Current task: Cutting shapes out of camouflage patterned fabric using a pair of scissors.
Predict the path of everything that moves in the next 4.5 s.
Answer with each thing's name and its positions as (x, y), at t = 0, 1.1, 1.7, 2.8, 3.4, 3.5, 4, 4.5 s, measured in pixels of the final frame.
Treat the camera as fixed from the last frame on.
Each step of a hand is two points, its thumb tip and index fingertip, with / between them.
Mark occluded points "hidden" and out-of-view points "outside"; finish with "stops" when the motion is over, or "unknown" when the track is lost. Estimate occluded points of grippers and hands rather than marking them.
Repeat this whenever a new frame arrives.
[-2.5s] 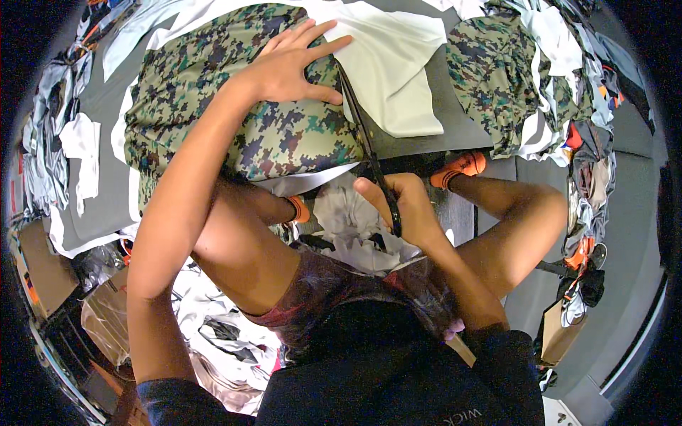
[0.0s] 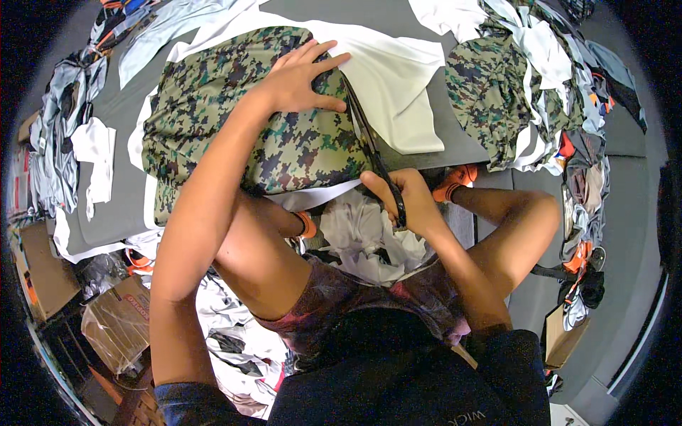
large black scissors: (374, 152) (412, 74) (450, 81) (464, 84) (439, 215) (436, 222) (411, 201) (409, 181)
camouflage fabric panel with white border: hidden (259, 113) (262, 116) (284, 118) (294, 112) (289, 111) (317, 129) (306, 135)
right hand: (365, 181)/(393, 209) (437, 116)/(444, 111) (465, 119)/(474, 116) (472, 116)/(483, 122) (442, 254)/(440, 266) (431, 260)/(432, 270) (410, 244)/(425, 259) (400, 226)/(417, 242)

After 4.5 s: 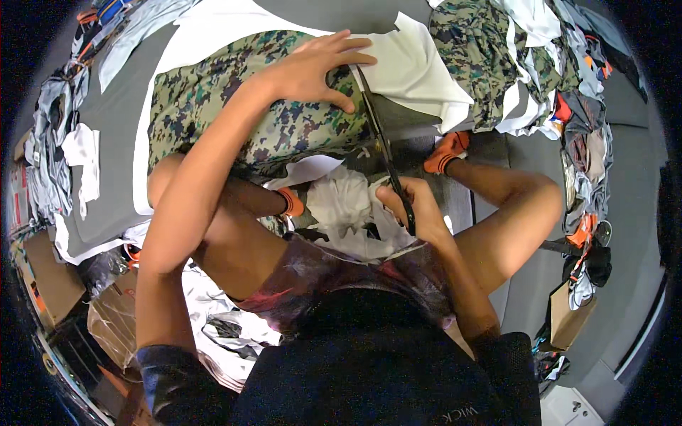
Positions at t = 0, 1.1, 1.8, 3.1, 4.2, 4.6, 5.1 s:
large black scissors: (384, 147) (380, 153) (383, 153) (384, 153) (380, 128) stops
right hand: (375, 195)/(397, 212) (370, 196)/(390, 213) (374, 196)/(398, 215) (382, 196)/(400, 218) (375, 169)/(404, 193) stops

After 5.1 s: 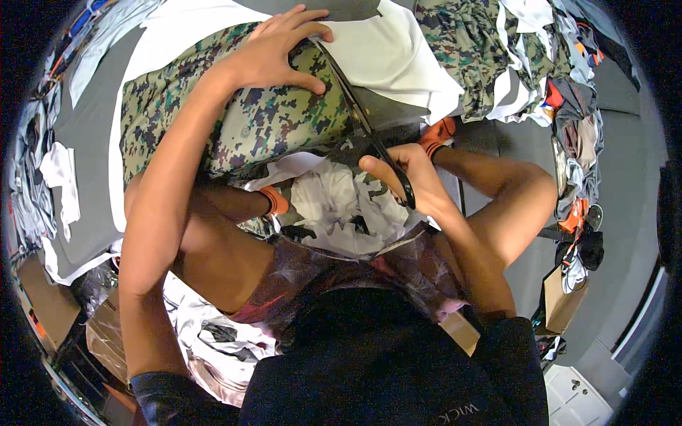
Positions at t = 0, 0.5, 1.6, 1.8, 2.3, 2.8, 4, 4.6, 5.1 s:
large black scissors: (363, 122) (367, 120) (368, 118) (369, 117) (371, 111) (360, 94) (362, 92) (364, 91) (369, 92)
right hand: (365, 166)/(398, 189) (367, 165)/(398, 186) (374, 162)/(408, 184) (377, 162)/(407, 185) (382, 154)/(411, 180) (371, 134)/(401, 162) (373, 138)/(412, 157) (377, 136)/(415, 155) (380, 134)/(419, 154)

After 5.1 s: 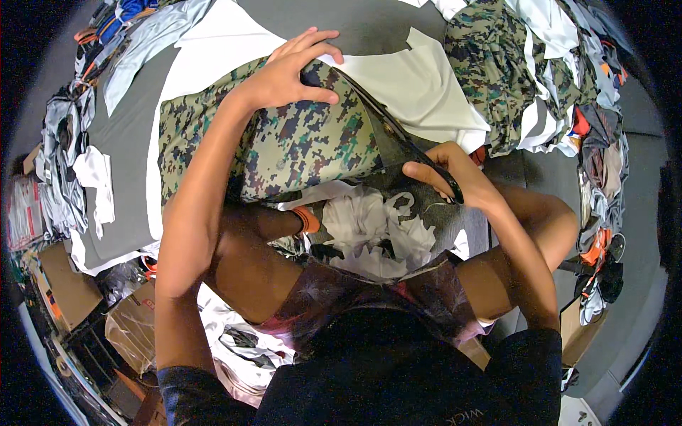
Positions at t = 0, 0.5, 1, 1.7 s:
large black scissors: (396, 129) (396, 119) (391, 110) (390, 105)
left hand: (334, 97)/(338, 63) (318, 80)/(319, 55) stops
right hand: (406, 171)/(442, 191) (413, 162)/(443, 183) (412, 150)/(444, 164) (411, 144)/(444, 157)

